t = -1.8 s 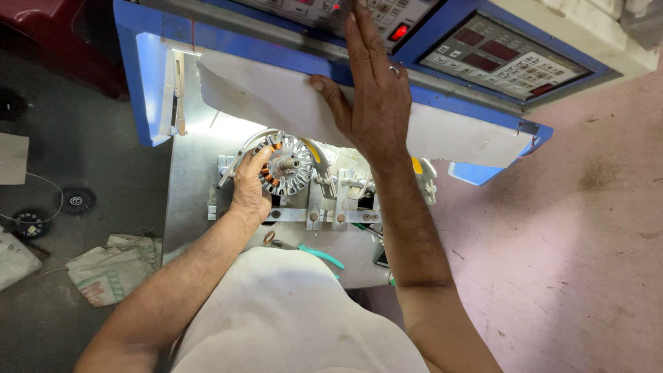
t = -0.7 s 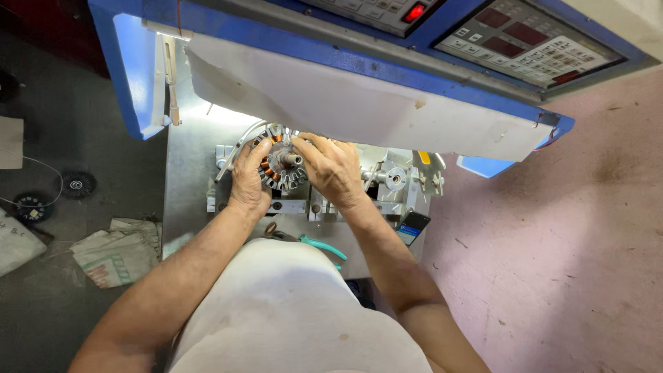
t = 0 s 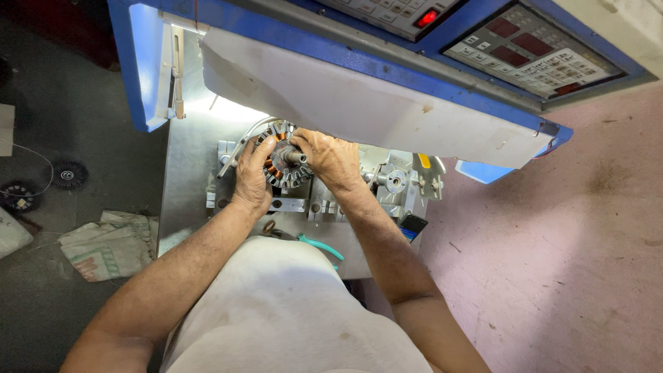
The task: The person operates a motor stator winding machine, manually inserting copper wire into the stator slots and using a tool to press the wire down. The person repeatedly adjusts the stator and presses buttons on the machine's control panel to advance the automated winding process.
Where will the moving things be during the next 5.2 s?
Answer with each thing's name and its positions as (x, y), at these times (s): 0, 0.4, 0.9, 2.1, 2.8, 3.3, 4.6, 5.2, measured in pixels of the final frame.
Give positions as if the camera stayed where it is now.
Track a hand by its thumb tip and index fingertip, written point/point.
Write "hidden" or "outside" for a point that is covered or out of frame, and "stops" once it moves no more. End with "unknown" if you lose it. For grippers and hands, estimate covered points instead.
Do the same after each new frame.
right hand: (292, 139)/(297, 134) (297, 142)/(301, 136) (292, 142)/(299, 139) (374, 114)/(388, 85) (359, 58)/(399, 8) (358, 58)/(397, 9) (309, 160)/(306, 146) (298, 161)/(291, 141)

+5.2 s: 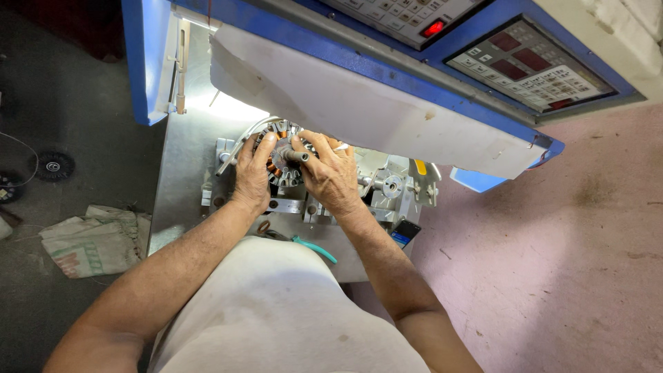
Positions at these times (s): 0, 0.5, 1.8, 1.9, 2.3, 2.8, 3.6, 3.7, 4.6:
left hand: (269, 137)/(274, 131) (273, 141)/(276, 133) (296, 136)/(282, 124) stops
right hand: (298, 161)/(293, 140) (338, 82)/(339, 70) (321, 78)/(323, 68) (321, 78)/(323, 69) (321, 80)/(322, 70) (321, 81)/(321, 73) (315, 81)/(316, 73) (314, 83)/(315, 74) (373, 79)/(412, 40)

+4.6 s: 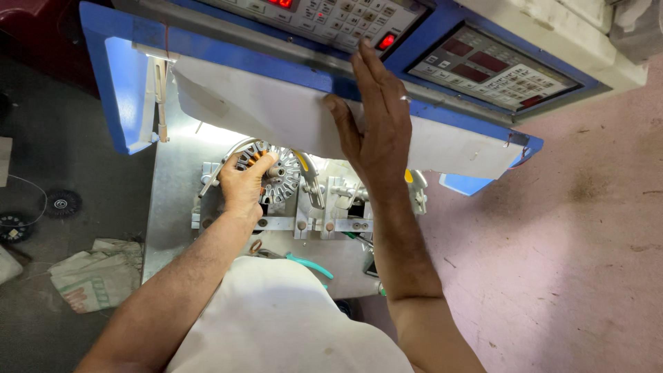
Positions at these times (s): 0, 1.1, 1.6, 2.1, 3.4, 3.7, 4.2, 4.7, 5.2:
left hand: (274, 156)/(263, 148) (272, 153)/(259, 144) (258, 159)/(261, 150) (259, 159)/(263, 150) (254, 182)/(254, 159) (249, 201)/(248, 178) (239, 226)/(238, 210) (224, 238)/(222, 225) (205, 265)/(195, 246)
right hand: (327, 99)/(357, 59) (304, 83)/(358, 31) (305, 170)/(302, 162) (284, 164)/(280, 152) (344, 149)/(348, 133) (304, 105)/(354, 25) (295, 105)/(350, 22) (295, 110)/(346, 33) (296, 112)/(346, 42)

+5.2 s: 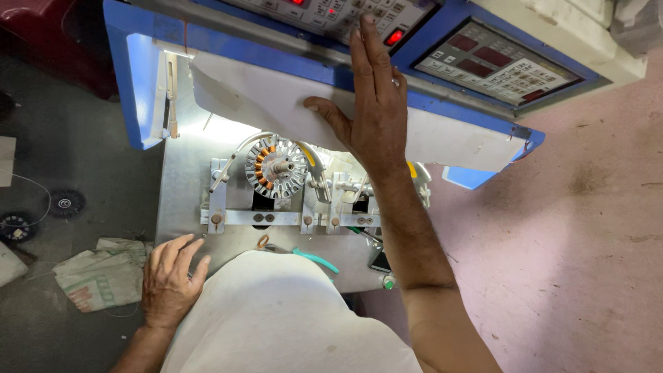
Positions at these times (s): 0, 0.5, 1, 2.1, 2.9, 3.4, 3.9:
left hand: (209, 260)/(199, 240) (203, 282)/(176, 284) (199, 294)/(189, 264) (181, 175)/(158, 175) (182, 173)/(161, 179) stops
right hand: (304, 105)/(357, 34) (319, 114)/(369, 54) (346, 157)/(387, 119) (325, 220)/(328, 213) (303, 229)/(318, 234) (303, 224)/(323, 231) (309, 217)/(324, 227)

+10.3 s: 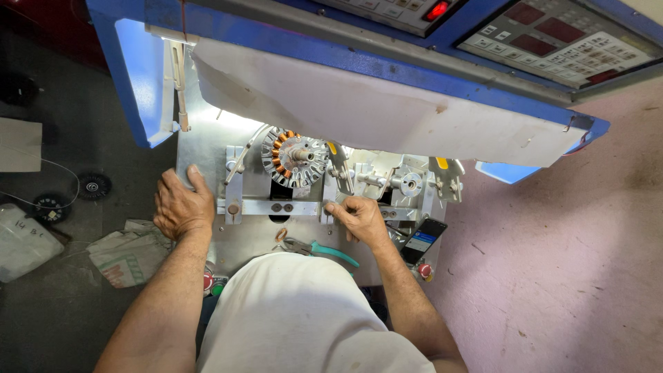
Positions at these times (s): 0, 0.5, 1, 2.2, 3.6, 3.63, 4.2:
right hand: (328, 206)/(347, 224) (329, 205)/(347, 224) (329, 205)/(347, 224) (329, 205)/(347, 224) (329, 205)/(347, 224) (329, 205)/(346, 224) (332, 203)/(337, 210)

